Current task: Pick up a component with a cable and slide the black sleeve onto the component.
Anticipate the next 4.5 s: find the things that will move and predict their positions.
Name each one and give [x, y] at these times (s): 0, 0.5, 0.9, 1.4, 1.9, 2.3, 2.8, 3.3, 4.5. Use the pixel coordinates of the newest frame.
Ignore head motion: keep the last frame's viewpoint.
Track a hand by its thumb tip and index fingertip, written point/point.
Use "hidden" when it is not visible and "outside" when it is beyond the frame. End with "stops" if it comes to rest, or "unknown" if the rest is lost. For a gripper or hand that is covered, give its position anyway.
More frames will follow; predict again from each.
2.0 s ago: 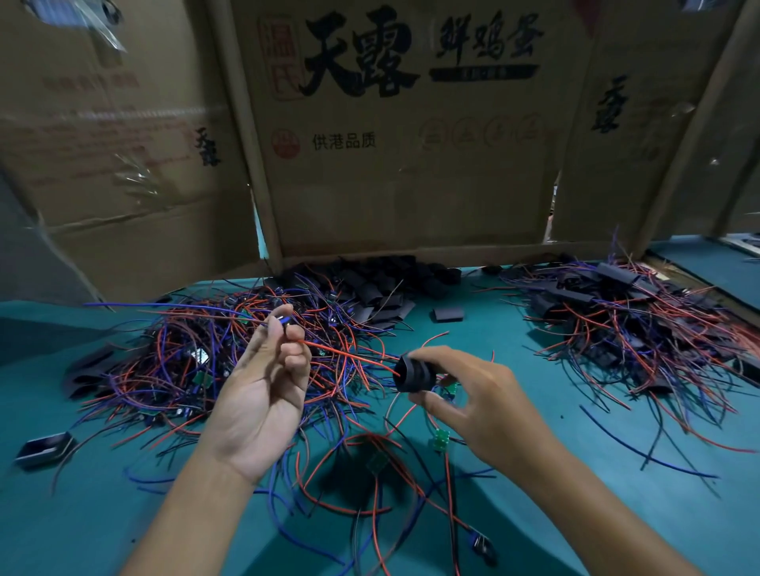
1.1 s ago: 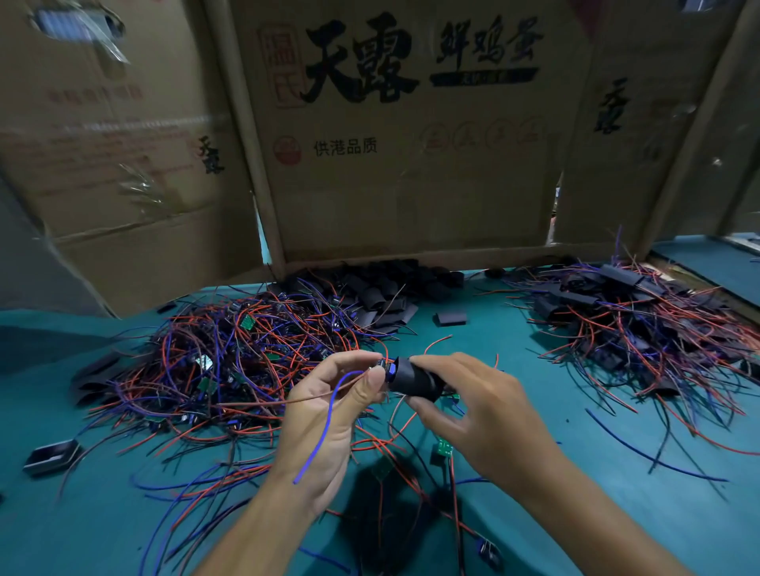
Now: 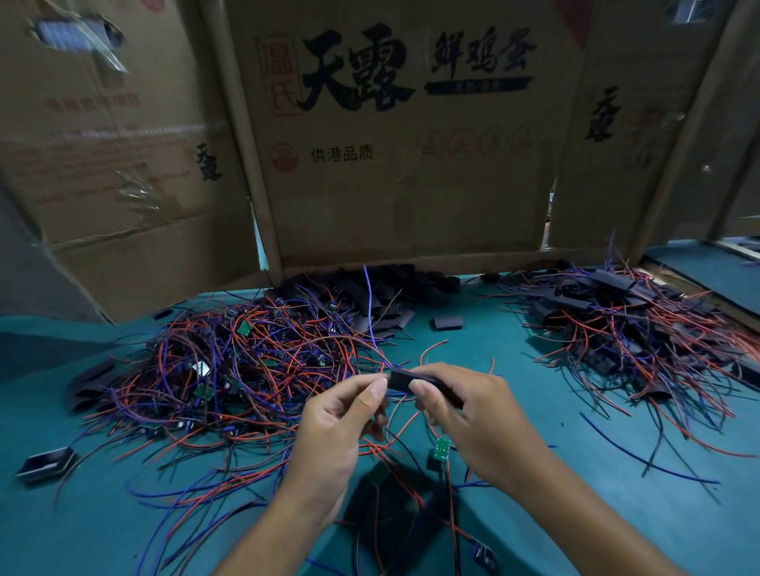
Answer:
black sleeve: [414, 382] [467, 346] hidden hidden hidden hidden hidden hidden hidden
small circuit board with wires: [387, 378] [437, 345] hidden hidden hidden hidden hidden hidden hidden
black sleeve: [446, 323] [446, 323] [446, 323] [426, 312] [389, 406] [397, 400] [402, 395] [410, 382] [393, 385]
small circuit board with wires: hidden hidden hidden hidden hidden hidden [221, 288] [256, 303] [349, 389]
left hand: [382, 385]/[396, 381] [376, 383]/[392, 393] [371, 398]/[372, 406] [382, 402]/[374, 370] [415, 444]/[401, 367] [239, 308]/[235, 308] [229, 292]/[227, 283] [255, 303]/[258, 299] [380, 384]/[373, 403]
right hand: [413, 380]/[402, 376] [458, 356]/[453, 343] [535, 277]/[536, 263] [425, 313]/[438, 324] [403, 410]/[390, 421] [404, 409]/[399, 408] [411, 403]/[403, 406] [416, 397]/[409, 388] [398, 417]/[386, 382]

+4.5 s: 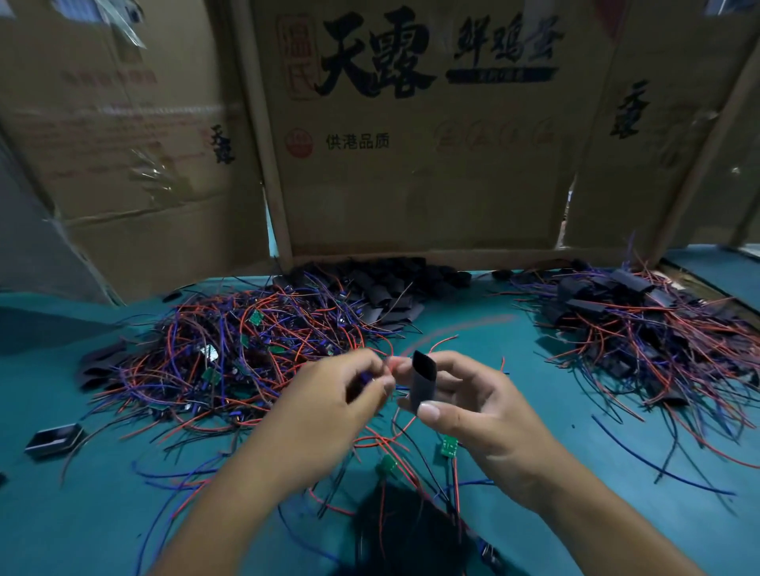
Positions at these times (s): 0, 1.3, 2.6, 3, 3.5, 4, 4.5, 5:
black sleeve: [422, 381] [489, 347] [489, 349] [486, 352] [495, 351] [496, 355] [494, 359] [491, 363]
small circuit board with wires: [362, 381] [337, 372] [338, 377] [337, 377] [338, 377] [342, 380] [342, 384] [343, 387]
left hand: [394, 378]/[386, 397] [370, 356]/[378, 366] [374, 365]/[385, 375] [374, 362]/[385, 373] [377, 363]/[388, 358] [382, 366]/[395, 356] stops
right hand: [414, 413]/[401, 376] [471, 371]/[479, 335] [469, 376]/[473, 342] [464, 376]/[472, 340] [477, 377]/[480, 339] [478, 378]/[480, 350] [474, 383]/[475, 352] [473, 388]/[471, 354]

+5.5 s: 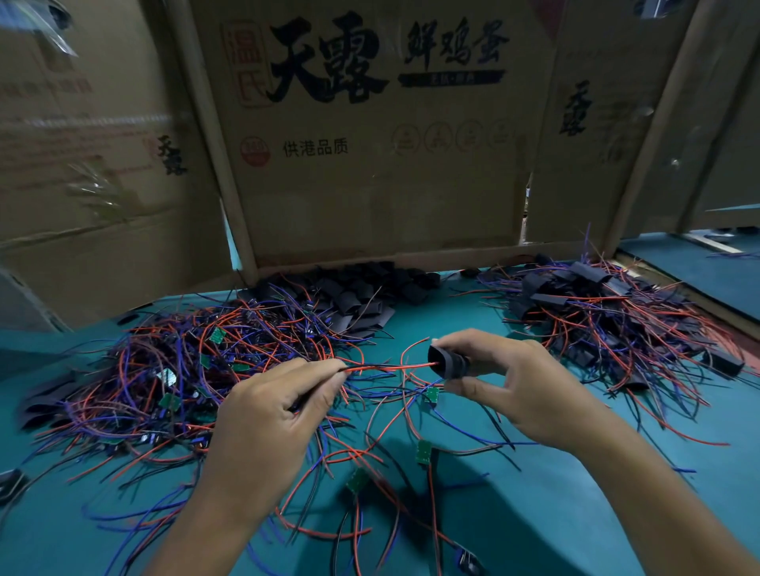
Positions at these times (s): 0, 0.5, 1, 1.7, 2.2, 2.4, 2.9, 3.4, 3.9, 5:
black sleeve: [449, 362] [408, 394] [424, 390] [443, 380] [409, 399] [408, 401] [399, 411] [382, 433] [463, 339] hidden
small circuit board with wires: [300, 401] [348, 415] [347, 431] [351, 398] [378, 401] [377, 402] [370, 417] [358, 438] [449, 338] hidden
left hand: [340, 379]/[350, 367] [386, 397]/[382, 383] [344, 456]/[338, 434] [360, 413]/[360, 409] [374, 410]/[388, 402] [372, 407]/[368, 410] [376, 420]/[371, 425] [385, 428]/[373, 436] [320, 378]/[319, 398] [325, 393]/[318, 392]
right hand: [442, 386]/[434, 353] [400, 419]/[399, 380] [408, 406]/[407, 384] [429, 397]/[430, 376] [400, 421]/[392, 390] [398, 421]/[391, 391] [392, 431]/[379, 396] [384, 448]/[361, 411] [462, 340]/[454, 336] [390, 310]/[417, 296]

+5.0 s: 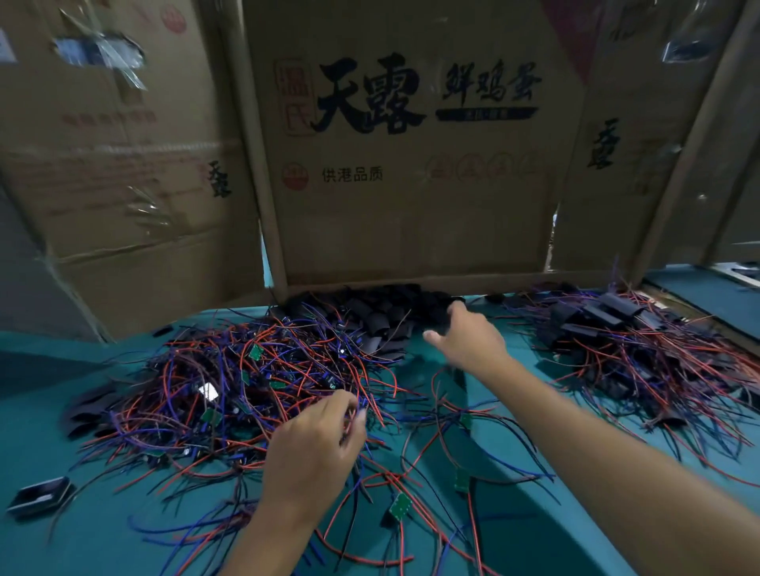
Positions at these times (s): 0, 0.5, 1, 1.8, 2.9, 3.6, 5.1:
black sleeve: hidden [417, 431] [416, 438] [440, 419] [459, 403] [479, 411] [536, 339]
small circuit board with wires: hidden hidden hidden hidden [307, 366] [370, 392] [393, 424]
left hand: [368, 417]/[360, 416] [442, 455]/[408, 406] [434, 456]/[408, 363] [263, 356]/[240, 340] [300, 364]/[321, 363] [374, 376]/[381, 392] [426, 408]/[448, 402]
right hand: [424, 335]/[450, 322] [415, 398]/[420, 436] [415, 444]/[410, 431] [425, 443]/[419, 409] [437, 417]/[449, 402] [477, 422]/[449, 383] [524, 355]/[517, 326]

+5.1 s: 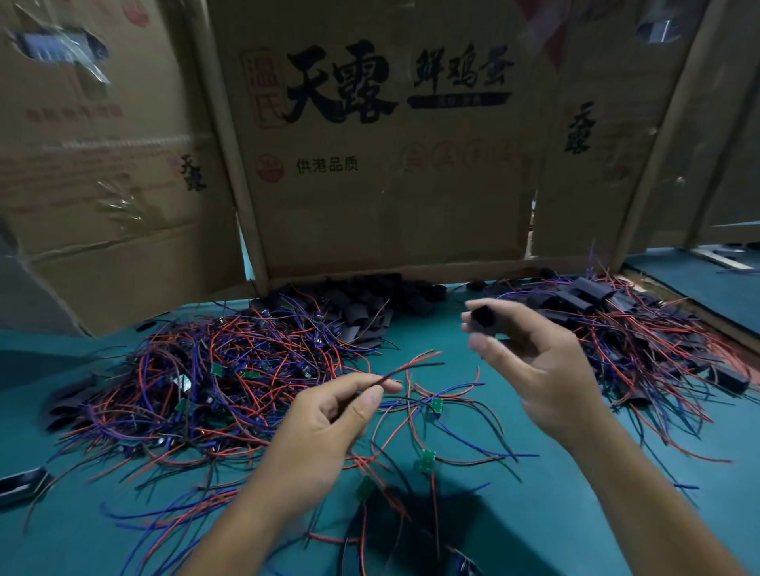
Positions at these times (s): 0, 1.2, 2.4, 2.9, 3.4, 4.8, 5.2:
black sleeve: [487, 321] [411, 426] [425, 417] [423, 408] [418, 411] hidden hidden
small circuit board with wires: [344, 406] [374, 440] [393, 422] [389, 405] [393, 410] hidden hidden
left hand: [377, 389]/[401, 384] [388, 448]/[395, 419] [400, 439]/[389, 420] [390, 421]/[385, 406] [390, 416]/[390, 408] [341, 401]/[342, 416] [367, 416]/[355, 387]
right hand: [474, 337]/[469, 309] [394, 434]/[391, 406] [409, 440]/[400, 401] [405, 431]/[398, 395] [399, 436]/[392, 398] [409, 311]/[423, 305] [404, 309]/[410, 333]

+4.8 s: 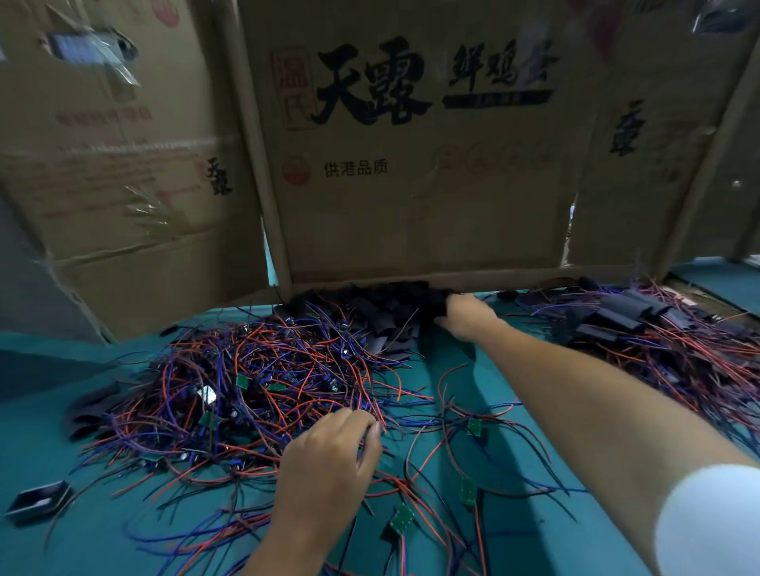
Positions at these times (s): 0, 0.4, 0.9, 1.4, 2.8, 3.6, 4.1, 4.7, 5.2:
black sleeve: hidden [437, 323] [433, 434] [445, 421] [462, 401] [393, 495] [395, 492] [439, 437] [449, 424]
small circuit board with wires: hidden hidden hidden hidden [299, 343] [262, 338] [294, 347] [330, 363] [309, 358]
left hand: [376, 422]/[376, 438] [404, 440]/[390, 407] [443, 464]/[439, 414] [443, 456]/[451, 408] [292, 344]/[318, 343] [257, 345]/[279, 339] [292, 356]/[313, 352] [320, 369]/[344, 365] [301, 366]/[327, 357]
right hand: [439, 321]/[453, 315] [439, 321]/[445, 347] [437, 423]/[409, 435] [453, 439]/[417, 407] [458, 416]/[441, 400] [373, 534]/[395, 486] [368, 533]/[395, 481] [410, 459]/[438, 432] [422, 446]/[452, 433]

